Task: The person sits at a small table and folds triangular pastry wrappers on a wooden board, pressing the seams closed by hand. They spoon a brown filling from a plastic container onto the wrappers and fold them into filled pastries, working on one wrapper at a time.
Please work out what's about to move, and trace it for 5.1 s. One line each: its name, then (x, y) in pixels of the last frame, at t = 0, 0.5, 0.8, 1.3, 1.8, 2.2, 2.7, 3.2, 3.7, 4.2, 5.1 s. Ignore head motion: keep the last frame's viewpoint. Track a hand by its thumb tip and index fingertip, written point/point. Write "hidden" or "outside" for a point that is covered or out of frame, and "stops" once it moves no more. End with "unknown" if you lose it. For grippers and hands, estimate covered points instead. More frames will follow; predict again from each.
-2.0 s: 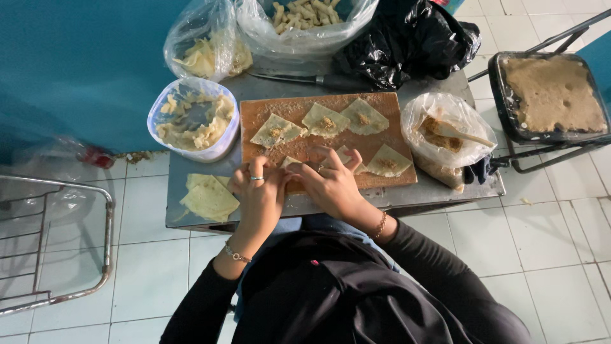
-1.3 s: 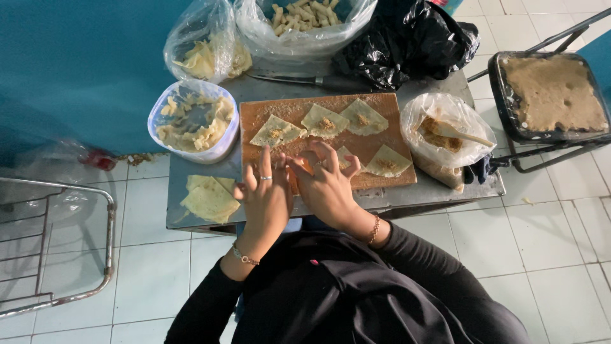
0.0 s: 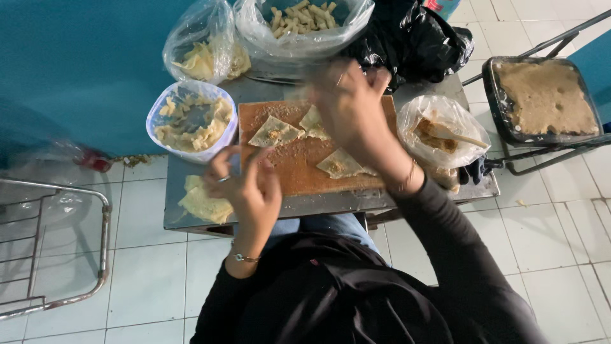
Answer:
filled pastry wrapper: (298, 95) (274, 91) (274, 91) (262, 95) hidden hidden hidden hidden hidden hidden hidden
left hand: (265, 171)/(269, 153) (309, 169)/(304, 158) (303, 167)/(300, 158) (291, 163)/(291, 157) (300, 167)/(298, 159) (314, 171)/(307, 163) (324, 168)/(316, 166) (322, 164)/(325, 156) (321, 166)/(323, 153) (323, 173)/(327, 161) (327, 190)/(327, 174)
right hand: (317, 101)/(301, 87) (345, 146)/(346, 123) (326, 105)/(321, 95) (257, 92)/(252, 84) (301, 27)/(295, 10) (361, 102)/(359, 89) (358, 170)/(363, 161) (355, 171)/(363, 161) (356, 168)/(367, 141) (343, 175)/(358, 139) (342, 189)/(341, 150)

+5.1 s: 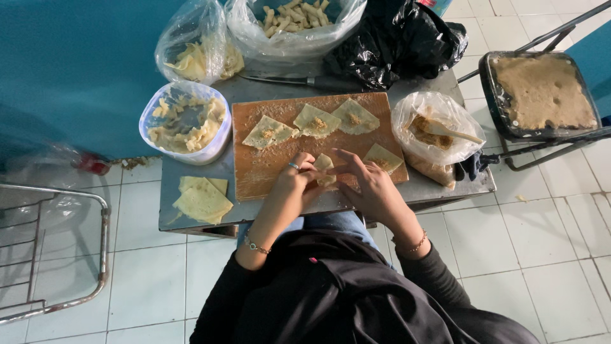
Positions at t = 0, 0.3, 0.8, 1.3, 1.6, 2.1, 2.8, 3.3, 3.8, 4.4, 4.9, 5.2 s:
filled pastry wrapper: (325, 169) (324, 169) (324, 169) (324, 166) (323, 166) (323, 165) (320, 164) (322, 161) (321, 159) (320, 155) (319, 152) (315, 150)
left hand: (324, 189)/(324, 173) (322, 182)/(324, 173) (324, 188)/(322, 173) (321, 176)/(319, 171) (317, 173)/(313, 168) (325, 177)/(320, 165) (319, 178)/(316, 169) (318, 172)/(318, 163) (320, 181)/(317, 156) (312, 180)/(312, 155) (311, 175)/(315, 148) (301, 168)/(302, 142)
right hand: (339, 187)/(337, 149) (337, 188)/(334, 149) (335, 175)/(334, 151) (332, 174)/(336, 168) (335, 175)/(331, 165) (337, 180)/(332, 168) (331, 173)/(327, 166) (328, 173)/(326, 165) (330, 173)/(322, 159) (335, 167)/(322, 147) (339, 166)/(323, 149) (326, 160)/(318, 147)

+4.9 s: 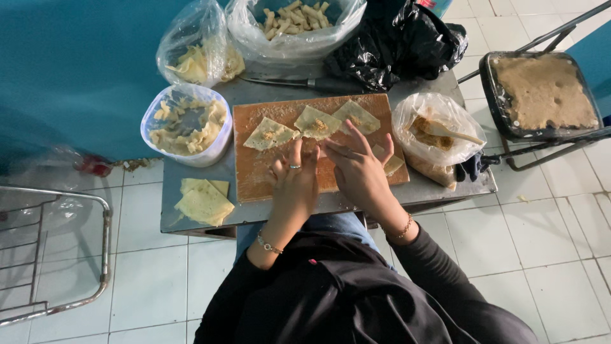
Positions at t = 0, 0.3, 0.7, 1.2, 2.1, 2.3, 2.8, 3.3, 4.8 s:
filled pastry wrapper: (320, 153) (316, 151) (313, 179) hidden hidden hidden hidden hidden hidden
filled pastry wrapper: (388, 161) (388, 161) (388, 161) (388, 161) (383, 163) (383, 162) (378, 165) (368, 170) (357, 168)
left hand: (312, 176)/(316, 150) (302, 169)/(303, 143) (275, 169)/(276, 153) (309, 177)/(309, 163) (366, 168)/(360, 163) (369, 165)/(368, 159) (359, 162)/(364, 157) (357, 173)/(361, 162) (355, 187)/(355, 177)
right hand: (339, 167)/(323, 150) (327, 161)/(318, 148) (321, 180)/(316, 175) (317, 120)/(318, 63) (399, 165)/(404, 158) (398, 164)/(403, 158) (389, 166)/(395, 156) (370, 172)/(380, 151) (366, 190)/(368, 157)

